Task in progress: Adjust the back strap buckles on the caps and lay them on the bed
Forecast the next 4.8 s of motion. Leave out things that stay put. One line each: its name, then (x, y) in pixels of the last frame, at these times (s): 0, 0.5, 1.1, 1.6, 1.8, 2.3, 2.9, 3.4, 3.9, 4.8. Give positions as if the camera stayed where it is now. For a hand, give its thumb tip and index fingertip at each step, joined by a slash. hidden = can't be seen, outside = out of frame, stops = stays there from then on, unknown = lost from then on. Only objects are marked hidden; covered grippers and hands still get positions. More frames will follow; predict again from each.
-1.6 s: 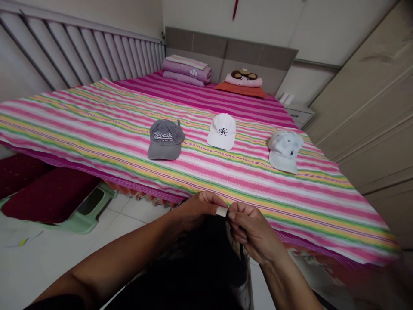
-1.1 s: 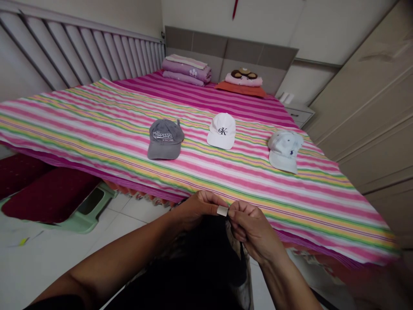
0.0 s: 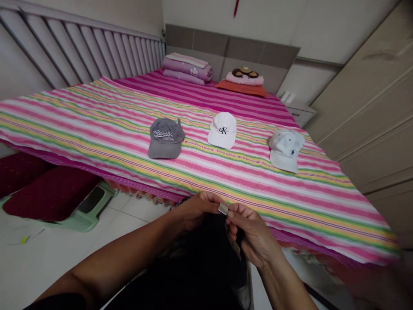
dark navy baseball cap: (216, 252) (216, 252) (217, 251) (216, 249) (216, 249) (218, 250) (225, 247) (223, 243) (220, 239) (215, 245)
left hand: (225, 210)/(226, 206) (222, 209)/(225, 205) (222, 209)/(223, 204) (221, 207)/(220, 202) (222, 209)/(221, 205) (227, 202)/(220, 208) (223, 194)/(219, 199) (217, 192)/(214, 196) (215, 196)/(212, 199) (219, 208)/(218, 198)
right hand: (227, 210)/(229, 213) (227, 209)/(231, 208) (231, 209)/(232, 207) (231, 209)/(229, 216) (230, 213)/(234, 225) (231, 212)/(235, 222) (250, 208)/(254, 218) (237, 237)/(236, 233) (237, 200)/(242, 216) (224, 199)/(230, 211)

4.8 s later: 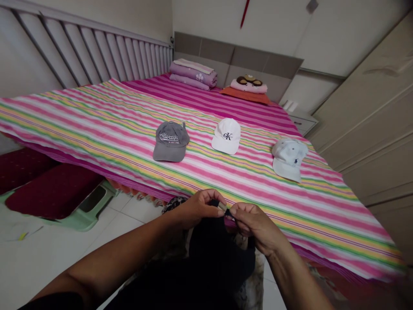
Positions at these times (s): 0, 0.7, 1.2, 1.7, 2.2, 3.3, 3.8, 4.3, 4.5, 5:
dark navy baseball cap: (221, 252) (218, 251) (218, 249) (222, 247) (225, 252) (229, 256) (231, 255) (230, 254) (228, 253) (230, 256)
left hand: (225, 215)/(224, 204) (225, 214)/(226, 204) (224, 209)/(223, 210) (224, 208)/(221, 212) (231, 213)/(222, 218) unknown
right hand: (230, 206)/(236, 218) (228, 209)/(228, 216) (221, 215)/(223, 210) (226, 218)/(231, 219) (227, 221)/(231, 221) (237, 214)/(244, 225) (239, 210)/(246, 222) (237, 208)/(239, 223) (230, 212)/(237, 224) (231, 215)/(238, 222)

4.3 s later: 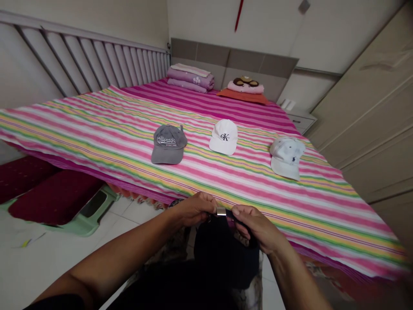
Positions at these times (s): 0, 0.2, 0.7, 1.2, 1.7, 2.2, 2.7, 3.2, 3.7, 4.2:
dark navy baseball cap: (226, 253) (224, 252) (226, 256) (227, 260) (225, 262) (219, 252) (215, 247) (217, 250) (219, 250) (223, 250)
left hand: (218, 212)/(216, 213) (221, 215)/(216, 213) (226, 216)/(228, 213) (226, 223)/(226, 214) (223, 233)/(228, 219) (222, 220)/(223, 212) (219, 215)/(214, 211) (220, 213)/(214, 214) (217, 212)/(211, 213) (227, 209)/(224, 218)
right hand: (232, 208)/(235, 223) (226, 212)/(233, 223) (227, 214)/(234, 222) (226, 225)/(232, 229) (228, 219)/(235, 230) (228, 210)/(234, 225) (218, 221)/(214, 210) (221, 220)/(218, 219) (222, 223)/(221, 226) (222, 219)/(224, 222)

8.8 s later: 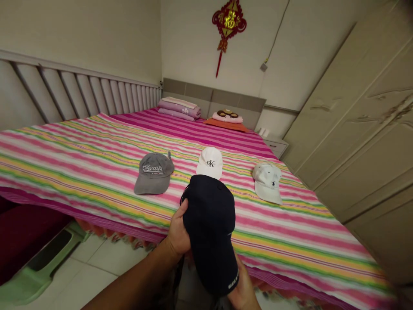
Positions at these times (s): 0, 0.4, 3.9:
dark navy baseball cap: (210, 226) (223, 230) (237, 171)
left hand: (188, 200)/(208, 200) (194, 200)/(213, 203) (205, 230)/(212, 239)
right hand: (230, 245)/(220, 243) (253, 259)/(248, 243) (234, 192)/(233, 187)

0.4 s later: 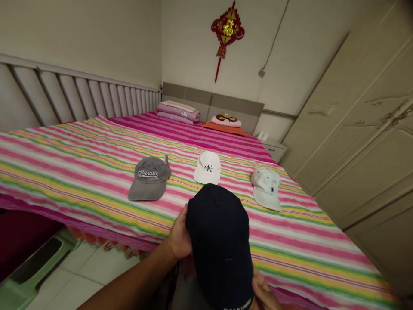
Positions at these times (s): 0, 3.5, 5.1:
dark navy baseball cap: (219, 241) (235, 176) (235, 178)
left hand: (190, 207)/(209, 211) (201, 240)/(209, 249) (135, 175)/(140, 175)
right hand: (251, 274)/(245, 255) (232, 198)/(231, 193) (216, 249)/(212, 237)

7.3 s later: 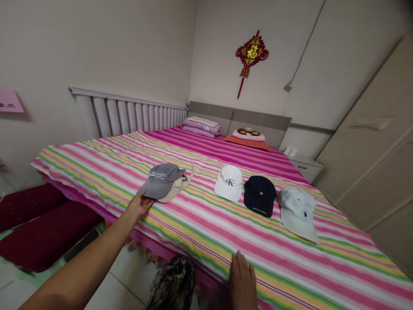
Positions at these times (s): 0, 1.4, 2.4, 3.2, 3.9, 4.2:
gray cap with white lettering: (163, 180) (158, 172) (178, 167) (235, 268) outside outside
beige baseball cap: (177, 187) (167, 187) (160, 186) stops
left hand: (147, 191)/(148, 189) (150, 179)/(151, 181) (167, 178)/(169, 175) (187, 275)/(197, 259) (229, 270)/(227, 261) (232, 272)/(230, 280)
right hand: (240, 276)/(232, 257) (240, 277)/(233, 258) (239, 274)/(233, 257) (273, 249)/(253, 246) (251, 294)/(235, 285) (267, 258)/(263, 277)

